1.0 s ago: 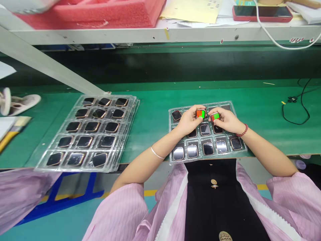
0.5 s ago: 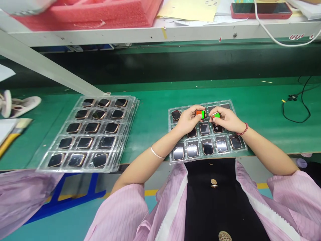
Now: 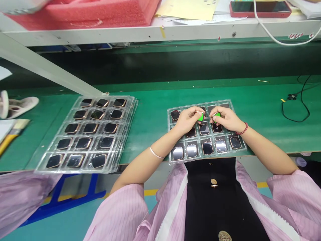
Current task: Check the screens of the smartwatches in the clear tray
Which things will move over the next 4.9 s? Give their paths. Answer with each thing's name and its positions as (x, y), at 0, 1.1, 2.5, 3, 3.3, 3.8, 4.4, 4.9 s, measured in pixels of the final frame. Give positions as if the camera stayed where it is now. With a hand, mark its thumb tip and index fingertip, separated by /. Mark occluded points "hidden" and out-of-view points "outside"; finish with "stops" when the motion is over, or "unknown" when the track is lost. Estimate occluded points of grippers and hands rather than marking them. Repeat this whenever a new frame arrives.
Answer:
rose-gold square smartwatch: (200, 116) (200, 112) (198, 111) (195, 103) (193, 104) (200, 111) stops
rose-gold square smartwatch: (217, 115) (214, 114) (213, 113) (219, 102) (221, 104) (215, 111) (216, 114) (215, 114)
left hand: (206, 112)/(204, 114) (200, 116)/(204, 105) (202, 119)/(201, 103) (193, 102)/(200, 102) (186, 95)/(201, 106) (203, 121)/(205, 104) (202, 119)/(205, 109) (201, 120)/(205, 108)
right hand: (211, 120)/(210, 117) (214, 120)/(207, 110) (212, 121)/(207, 107) (223, 101)/(213, 103) (225, 94)/(212, 109) (212, 121)/(209, 107) (212, 121)/(210, 113) (213, 122)/(210, 113)

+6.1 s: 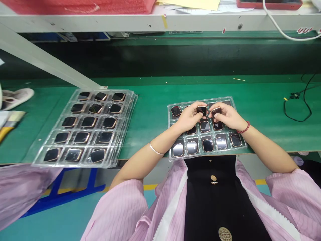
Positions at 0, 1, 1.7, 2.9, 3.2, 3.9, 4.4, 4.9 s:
rose-gold square smartwatch: (202, 111) (201, 111) (201, 111) (201, 109) (198, 103) (232, 219) outside (225, 159)
left hand: (202, 115)/(206, 106) (203, 117)/(206, 105) (204, 117)/(206, 106) (205, 117)/(204, 102) (204, 110)/(201, 98) unknown
right hand: (213, 118)/(210, 111) (214, 119)/(209, 113) (213, 119)/(208, 113) (213, 119)/(207, 114) (213, 119)/(207, 114) (212, 118)/(209, 112) (219, 104)/(210, 104) unknown

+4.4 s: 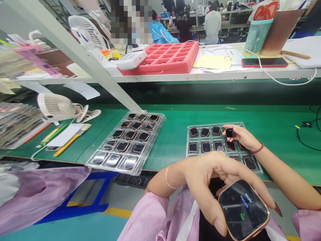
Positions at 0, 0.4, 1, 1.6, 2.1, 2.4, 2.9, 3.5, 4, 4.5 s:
rose-gold square smartwatch: (243, 210) (239, 164) (218, 131) (217, 132) stops
rose-gold square smartwatch: (230, 133) (230, 132) (230, 132) (229, 133) (229, 133) (229, 133) (229, 133) (230, 132) (236, 169) (227, 161)
left hand: (220, 240)/(270, 218) (239, 187)/(253, 155) (220, 137)/(222, 127) (219, 136)/(220, 129) (220, 133)/(220, 130) (219, 135)/(219, 128) stops

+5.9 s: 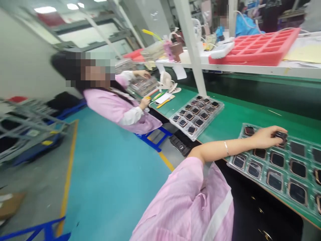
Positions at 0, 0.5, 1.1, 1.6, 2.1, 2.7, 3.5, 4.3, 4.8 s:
rose-gold square smartwatch: (280, 137) (280, 135) (275, 134) (281, 131) (287, 138) (290, 136) (283, 132) (284, 130) (278, 135)
rose-gold square smartwatch: hidden hidden (300, 143) (303, 139) (300, 142) (293, 143) (294, 142) (304, 138) (302, 142)
left hand: (281, 141)/(289, 133) (286, 139)/(288, 135) (276, 140)/(284, 132) (279, 135)/(283, 125) (289, 140)/(288, 130) (285, 143)/(286, 136) (281, 142)/(286, 136) (279, 137)/(284, 131) (275, 143)/(283, 134)

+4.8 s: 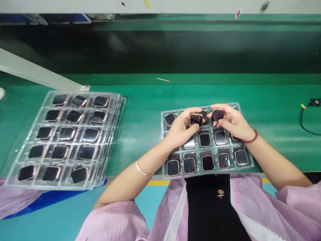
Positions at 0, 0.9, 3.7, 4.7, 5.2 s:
rose-gold square smartwatch: (196, 120) (193, 120) (219, 113) stops
rose-gold square smartwatch: (218, 115) (237, 114) stops
rose-gold square smartwatch: hidden hidden (171, 144) (172, 140) (187, 115)
rose-gold square smartwatch: (189, 142) (189, 142) (189, 142) (187, 145) (200, 120)
left hand: (199, 126)/(202, 112) (197, 117)/(197, 112) (167, 124)/(171, 119) (175, 140)/(172, 138) (195, 117)/(189, 110)
right hand: (214, 123)/(210, 109) (237, 105)/(231, 102) unknown

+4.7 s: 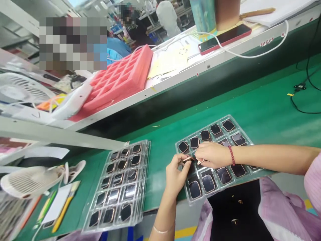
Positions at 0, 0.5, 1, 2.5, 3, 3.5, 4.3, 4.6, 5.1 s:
rose-gold square smartwatch: (187, 161) (192, 137) (203, 140) (206, 138) (204, 134) (204, 136) (204, 138) stops
rose-gold square smartwatch: (200, 161) (202, 137) (218, 134) (219, 136) (215, 131) (216, 130) (218, 132) (219, 135) (219, 135)
left hand: (189, 160)/(187, 159) (197, 136)/(193, 132) (204, 136)/(204, 133) (208, 136)/(210, 132) (207, 139)/(207, 128) (207, 140)/(208, 131) (207, 139)/(207, 132) (207, 139)/(209, 135) (207, 140)/(208, 135)
right hand: (199, 162)/(201, 162) (200, 137)/(197, 136) (211, 134)/(210, 132) (214, 134)/(213, 133) (217, 132)/(208, 125) (218, 133)/(210, 127) (217, 137)/(210, 130) (215, 138)/(212, 135) (214, 138)/(211, 136)

